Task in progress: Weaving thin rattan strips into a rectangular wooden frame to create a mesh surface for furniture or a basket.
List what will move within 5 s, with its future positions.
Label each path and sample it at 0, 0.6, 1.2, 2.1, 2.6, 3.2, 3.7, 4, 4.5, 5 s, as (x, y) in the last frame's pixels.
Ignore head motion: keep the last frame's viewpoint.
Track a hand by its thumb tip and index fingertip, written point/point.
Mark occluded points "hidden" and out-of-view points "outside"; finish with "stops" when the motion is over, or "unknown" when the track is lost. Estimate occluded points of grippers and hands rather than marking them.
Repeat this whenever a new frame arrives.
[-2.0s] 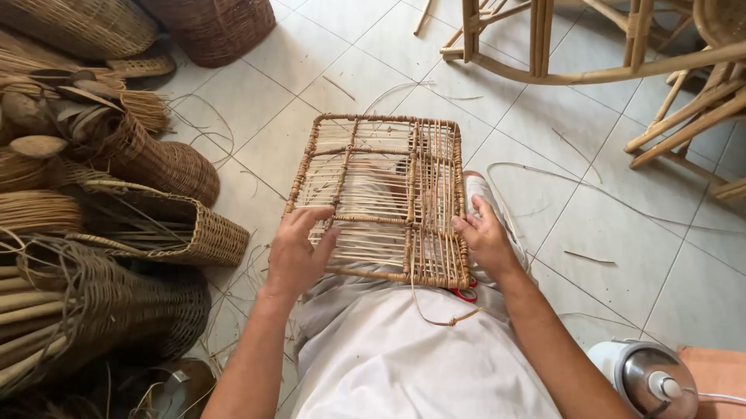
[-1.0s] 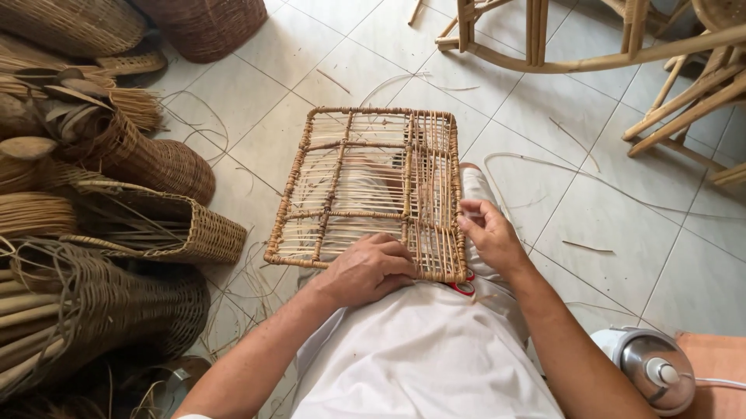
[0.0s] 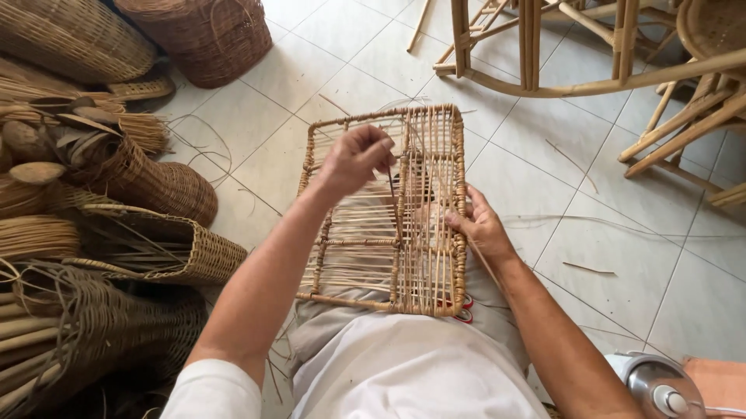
rectangular woven rattan frame: (382, 209) (369, 201) (350, 189) (349, 198) (371, 198) (375, 196) (379, 195) (381, 196) (381, 194) (376, 179)
thin rattan strip: (417, 154) (431, 155) (362, 196) (407, 154) (498, 182) (496, 184) (484, 165) (477, 168) (478, 180) (434, 328)
left hand: (390, 143)/(390, 146) (365, 118)/(374, 115) (317, 161)/(334, 148) (341, 95)/(321, 95) (457, 89)/(446, 93) (445, 77)/(430, 84) (435, 105)/(425, 100) (432, 110)/(424, 100) (428, 130)/(422, 121) (428, 314)/(415, 312)
right hand: (448, 214)/(459, 184) (438, 218)/(447, 161) (441, 210)/(442, 139) (447, 231)/(453, 157) (482, 239)/(491, 186) (550, 169)/(568, 122) (485, 60)/(452, 32) (494, 64)/(446, 56) (486, 55)/(443, 61) (457, 47)/(434, 57)

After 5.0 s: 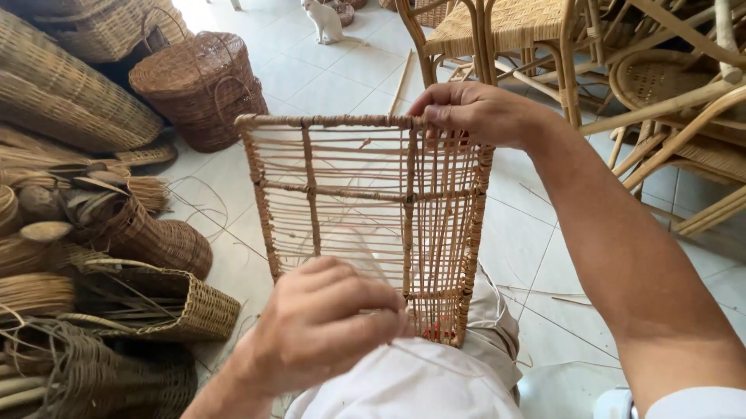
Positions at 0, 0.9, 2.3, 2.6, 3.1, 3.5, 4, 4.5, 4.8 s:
rectangular woven rattan frame: (367, 221) (372, 228) (354, 241) (351, 244) (366, 231) stops
thin rattan strip: (408, 326) (391, 370) (434, 211) (449, 209) (453, 206) (439, 204) (452, 208) (448, 208) (446, 208)
left hand: (409, 326)/(399, 326) outside (401, 141)/(392, 143) (427, 139)/(411, 139) (428, 148)/(425, 143) (420, 151)/(409, 146) (424, 124)/(411, 129) (419, 132)/(405, 137) (422, 134)/(406, 133)
right hand: (429, 113)/(411, 120) (441, 124)/(433, 121) (431, 129)/(407, 119) (429, 135)/(426, 107) (440, 131)/(443, 116) (448, 125)/(450, 120) (450, 138)/(429, 110) (440, 185)/(432, 161) (446, 152)/(433, 115)

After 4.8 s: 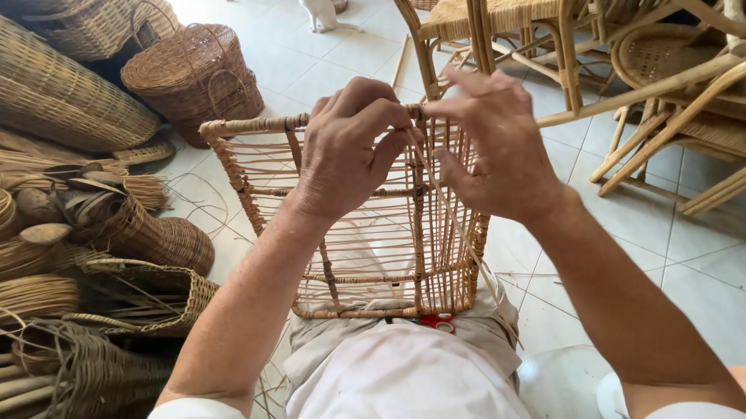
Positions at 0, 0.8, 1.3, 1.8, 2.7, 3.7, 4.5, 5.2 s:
thin rattan strip: (445, 204) (446, 205) (446, 205) (426, 210) (440, 203) (415, 220) (414, 235) (415, 227)
left hand: (420, 129)/(403, 129) (415, 118)/(408, 125) (415, 122)/(406, 131) (394, 139)/(381, 149) (400, 148)/(396, 159) (379, 197)/(378, 190) (361, 205)/(369, 208) (373, 213)/(367, 192)
right hand: (444, 147)/(430, 110) (410, 204)/(523, 111) (408, 208)/(522, 116) (403, 200)/(523, 121) (403, 213)/(524, 133) (406, 206)/(528, 137) (408, 213)/(524, 139) (402, 212)/(520, 139)

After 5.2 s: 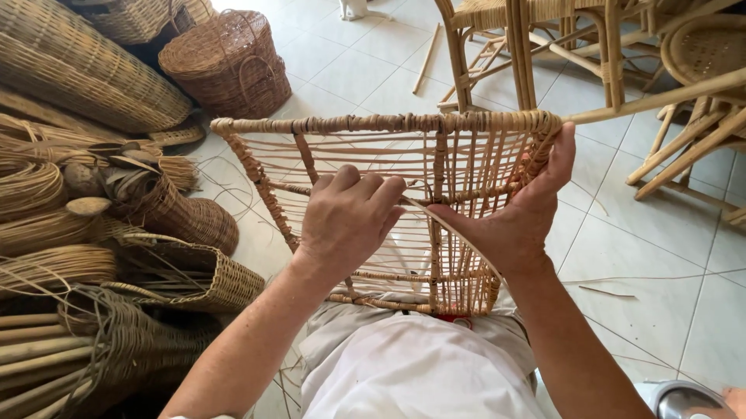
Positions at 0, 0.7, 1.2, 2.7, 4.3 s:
thin rattan strip: (441, 221) (455, 215) (454, 211) (464, 188) (448, 197)
left hand: (397, 205)/(393, 183) (398, 186)/(393, 184) (380, 203)/(379, 212) (415, 261)/(418, 254) (297, 396)/(297, 390)
right hand: (428, 205)/(564, 133) (429, 209)/(562, 130) (430, 208)/(562, 129) (429, 209)/(560, 133) (425, 210)/(549, 122)

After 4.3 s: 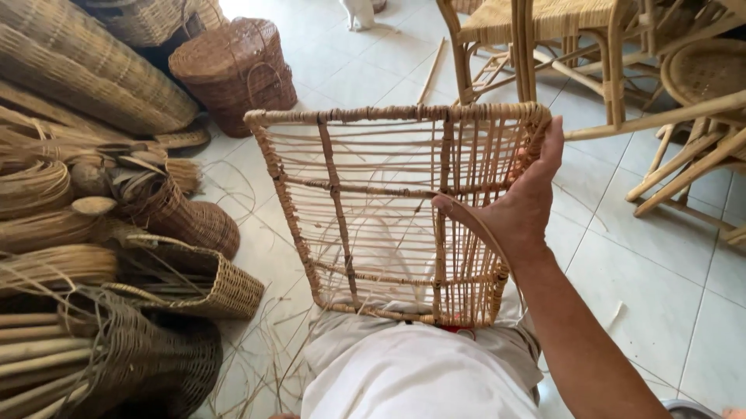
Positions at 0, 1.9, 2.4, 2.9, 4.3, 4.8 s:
thin rattan strip: (449, 204) hidden (358, 221) (361, 234) (424, 254) (439, 248)
right hand: (432, 208)/(554, 125) (436, 209)/(565, 136) (437, 211)/(566, 138) (436, 210)/(565, 139) (463, 198)/(590, 142) (483, 198)/(585, 148)

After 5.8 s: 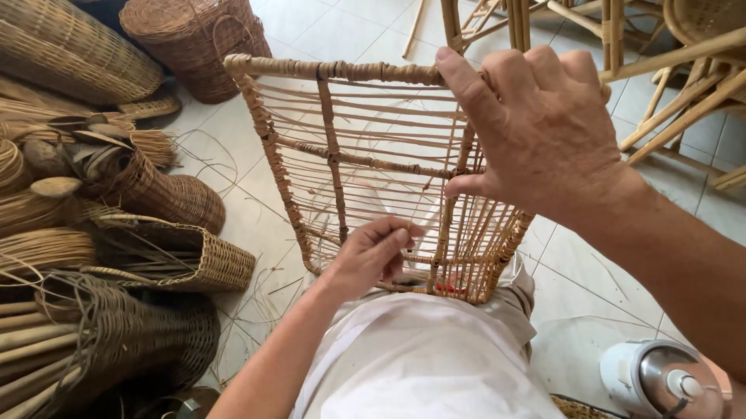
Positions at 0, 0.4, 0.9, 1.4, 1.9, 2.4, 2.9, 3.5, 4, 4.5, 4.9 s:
rectangular woven rattan frame: (394, 186) (398, 183) (395, 183) (395, 182) (398, 183) (403, 184) (408, 181) stops
thin rattan strip: (429, 221) (407, 205) (411, 213) (399, 209) (405, 210) (437, 207) (443, 219) (441, 210) (454, 214) (450, 231) (44, 184)
left hand: (405, 236)/(418, 232) (389, 232)/(391, 221) (391, 240)/(397, 241) (376, 231)/(378, 228) (382, 235)/(387, 227) (429, 227)/(432, 229) (435, 240)/(440, 249) (436, 231)/(440, 238) (452, 235)/(451, 247) (447, 270)/(445, 260) (431, 139)/(422, 171)
right hand: (447, 189)/(442, 46) (451, 190)/(450, 53) (449, 174)/(456, 47) (443, 178)/(456, 51) (446, 179)/(460, 53) (451, 168)/(471, 54) (465, 157)/(459, 74) (473, 159)/(473, 98) (469, 169)/(480, 106) (496, 147)/(490, 66) (533, 139)/(524, 40)

